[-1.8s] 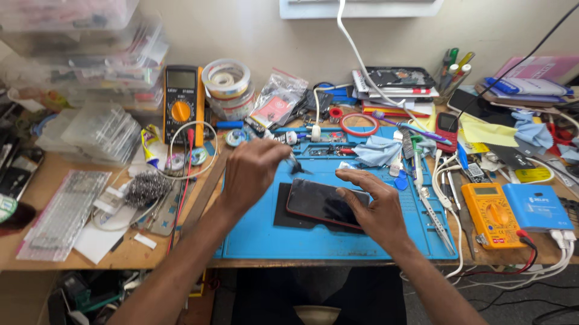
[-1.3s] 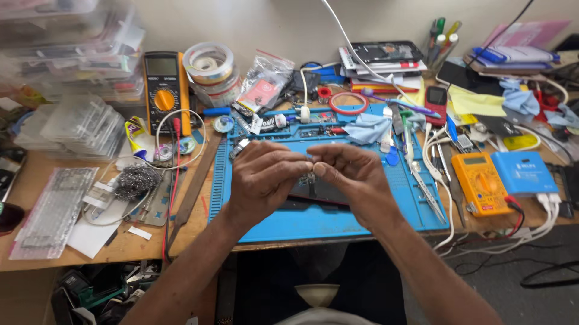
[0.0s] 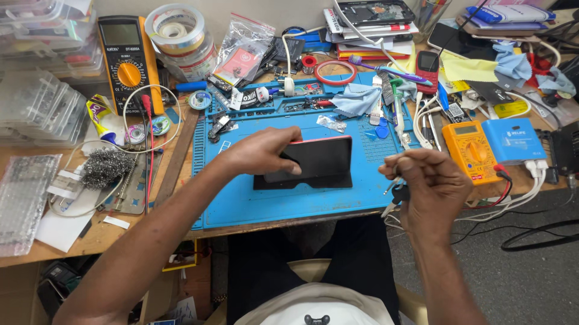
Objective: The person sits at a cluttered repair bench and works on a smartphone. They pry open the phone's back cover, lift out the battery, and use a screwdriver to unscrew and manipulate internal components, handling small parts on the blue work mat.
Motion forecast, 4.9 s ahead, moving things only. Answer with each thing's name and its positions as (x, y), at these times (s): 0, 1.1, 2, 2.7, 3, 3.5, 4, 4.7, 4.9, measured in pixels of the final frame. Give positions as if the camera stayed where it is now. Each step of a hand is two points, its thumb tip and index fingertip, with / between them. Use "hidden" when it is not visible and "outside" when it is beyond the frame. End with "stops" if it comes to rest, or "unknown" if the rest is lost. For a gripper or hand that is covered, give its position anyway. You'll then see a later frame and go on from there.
black-screen smartphone: (315, 157) (271, 129) (272, 132) (275, 116) (285, 115) (288, 119) (283, 121) (261, 114) (264, 113)
red phone back cover: (317, 140) (282, 129) (287, 130) (298, 115) (308, 115) (311, 119) (305, 121) (265, 113) (275, 113)
bunch of keys with SIM ejector pin: (398, 190) (324, 161) (325, 165) (361, 169) (362, 163) (378, 159) stops
left hand: (298, 176)/(295, 149) (267, 142)/(271, 128) (272, 145)/(267, 127) (283, 134)/(266, 112) (291, 129)/(279, 113) (297, 136)/(280, 116) (289, 133)/(276, 120) (248, 118)/(259, 113) (259, 117)/(267, 110)
right hand: (404, 160)/(408, 153) (300, 158)/(305, 149) (303, 161)/(307, 153) (349, 145)/(349, 132) (350, 140)/(345, 133) (313, 156)/(311, 150) (329, 158)/(317, 148) (336, 148)/(328, 143) (315, 157)/(307, 140)

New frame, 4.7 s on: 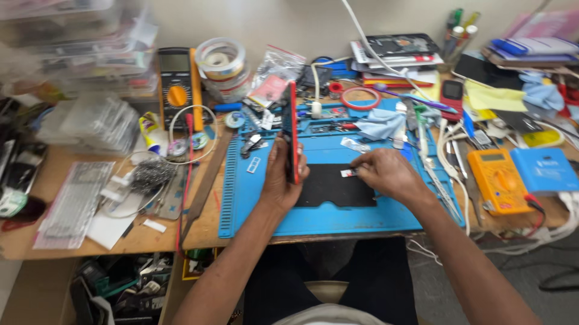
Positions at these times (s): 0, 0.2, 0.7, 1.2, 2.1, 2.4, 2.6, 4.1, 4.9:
black-screen smartphone: (290, 134) (294, 134) (291, 146) (313, 141) (310, 146) (316, 147) stops
red phone back cover: (294, 134) (304, 133) (293, 147) (315, 142) (312, 146) (318, 147) (318, 147) (325, 142) (328, 141)
bunch of keys with SIM ejector pin: (403, 181) (403, 181) (403, 181) (403, 181) (403, 181) (397, 178) (411, 151) hidden (457, 141)
blue plastic pry pick: (406, 154) (406, 154) (406, 154) (406, 154) (404, 150) (402, 153) (402, 153) (402, 153) (355, 180)
left hand: (278, 138)/(288, 133) (290, 137)/(296, 131) (283, 132)/(290, 131) (302, 111)/(307, 121) (301, 124)/(300, 124) (304, 123)/(303, 123) (302, 123)/(302, 119) (314, 121)/(306, 117) (318, 128)/(302, 119)
right hand: (360, 169)/(352, 164) (339, 176)/(332, 160) (334, 189)/(334, 169) (398, 158)/(406, 145) (395, 153)/(401, 144) (399, 166)/(401, 167) (426, 139)/(416, 146) (391, 159)/(394, 145) (352, 184)/(355, 179)

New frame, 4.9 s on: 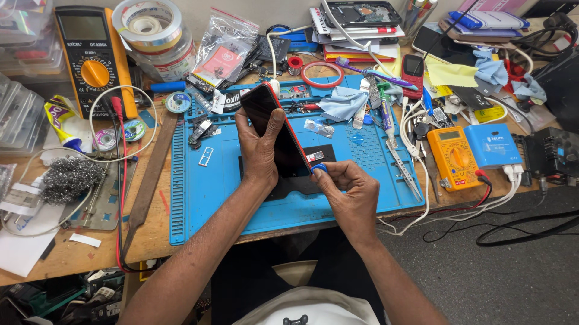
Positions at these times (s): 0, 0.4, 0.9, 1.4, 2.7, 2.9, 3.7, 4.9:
black-screen smartphone: (276, 131) (277, 134) (278, 134) (274, 130) (284, 125) (286, 127) (284, 136) (307, 145)
red phone back cover: (289, 128) (292, 131) (294, 132) (290, 124) (280, 93) (281, 94) (280, 104) (307, 123)
blue plastic pry pick: (319, 168) (320, 166) (320, 163) (316, 157) (311, 106) (315, 109) (313, 109) (338, 124)
left hand: (279, 114)/(260, 103) (284, 117)/(261, 105) (286, 118)/(263, 106) (280, 115)/(259, 105) (299, 121)/(269, 105) (302, 122)/(271, 107) (296, 120)/(273, 107) (325, 141)/(298, 123)
right hand: (318, 174)/(320, 169) (317, 171)/(320, 167) (317, 167)/(321, 162) (314, 161)/(318, 157) (305, 111)/(311, 108) (309, 112)/(315, 110) (306, 116)/(312, 113) (337, 131)/(343, 125)

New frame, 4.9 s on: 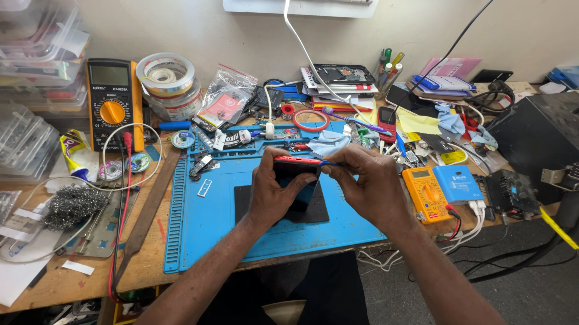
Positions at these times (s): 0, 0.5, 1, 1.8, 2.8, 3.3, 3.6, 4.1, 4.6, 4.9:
black-screen smartphone: (299, 181) (300, 179) (295, 180) (281, 197) (289, 197) (271, 193) (272, 196) (263, 198) (263, 211) (274, 194)
red phone back cover: (299, 161) (298, 157) (288, 160) (298, 184) (290, 186) (268, 182) (265, 185) (251, 188) (315, 185) (272, 186)
blue plastic pry pick: (326, 162) hidden hidden (315, 189) hidden hidden (281, 185) (261, 185) (270, 162) (276, 148)
left hand: (314, 177)/(291, 161) (318, 174)/(296, 158) (315, 171)/(296, 155) (284, 197)/(283, 186) (289, 200)/(284, 185) (257, 201)/(261, 187) (262, 203)/(265, 187) (267, 198)/(262, 187) (260, 197)/(256, 180) (268, 199)/(264, 186)
right hand: (325, 168)/(330, 163) (322, 165)/(323, 161) (298, 168)/(295, 161) (308, 187)/(312, 186) (312, 189)/(307, 182) (303, 184)/(301, 180) (287, 189)/(285, 184) (267, 187)/(262, 183) (243, 197)/(242, 190) (275, 156)/(273, 149)

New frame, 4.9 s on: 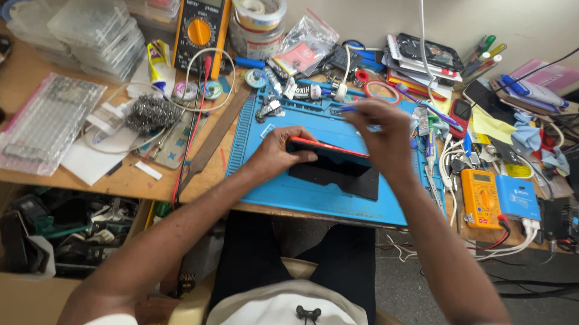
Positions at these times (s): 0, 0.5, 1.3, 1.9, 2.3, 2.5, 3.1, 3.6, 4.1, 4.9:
black-screen smartphone: (329, 155) (346, 150) (345, 149) (353, 152) (358, 153) (359, 154) (364, 155) (362, 157) (363, 158) (368, 156)
red phone back cover: (329, 147) (355, 147) (348, 128) (361, 133) (367, 132) (369, 131) (376, 135) (370, 134) (370, 137) (373, 130)
blue plastic pry pick: (348, 109) (378, 149) (372, 140) (381, 143) (388, 139) (390, 136) (396, 138) (404, 145) (410, 149) (404, 139)
left hand: (322, 158)/(321, 145) (338, 147)/(339, 128) (347, 153)/(343, 129) (356, 155)/(353, 136) (360, 155)/(359, 135) (361, 154)/(361, 134) (368, 159)/(376, 134) (380, 157)/(376, 137) (383, 158)/(379, 144) (394, 153)/(386, 140)
right hand: (344, 117)/(345, 110) (374, 156)/(377, 145) (364, 141)/(371, 138) (373, 145)/(382, 141) (382, 142)/(389, 140) (384, 140)/(390, 137) (388, 139)/(396, 136) (401, 149)/(402, 141) (406, 153)/(408, 143) (398, 148)/(395, 135)

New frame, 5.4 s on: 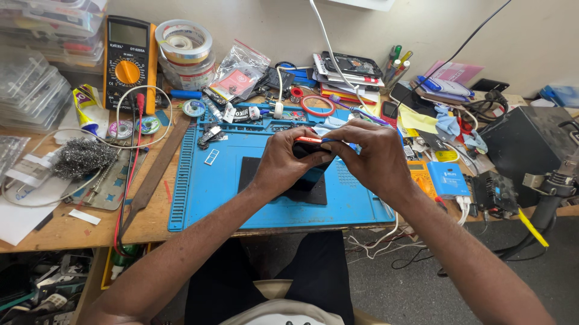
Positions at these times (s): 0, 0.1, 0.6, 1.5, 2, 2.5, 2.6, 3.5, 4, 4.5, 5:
black-screen smartphone: (311, 164) (311, 164) (309, 166) (292, 145) (268, 149) (269, 151) (268, 152) (254, 150) (251, 153) (247, 157) (243, 159)
red phone back cover: (309, 140) (309, 139) (304, 138) (287, 104) (277, 147) (275, 149) (274, 150) (260, 150) (259, 152) (261, 149) (258, 154)
blue plastic pry pick: (327, 140) (326, 142) (330, 155) (335, 173) stops
left hand: (331, 159)/(323, 147) (331, 159)/(324, 146) (327, 157)/(321, 146) (292, 104)/(293, 93) (250, 93)/(254, 95) (251, 93)/(263, 101) (251, 93)/(262, 99) (268, 164)/(238, 117) (263, 176)/(237, 127) (261, 177)/(235, 129) (230, 151)/(245, 134)
right hand: (329, 144)/(327, 135) (329, 146)/(327, 136) (318, 146)/(316, 139) (329, 169)/(328, 153) (290, 190)/(286, 169) (289, 193)/(283, 160) (290, 191)/(283, 160) (271, 195)/(274, 168) (267, 195)/(271, 166) (275, 187)/(274, 164) (263, 196)/(274, 162)

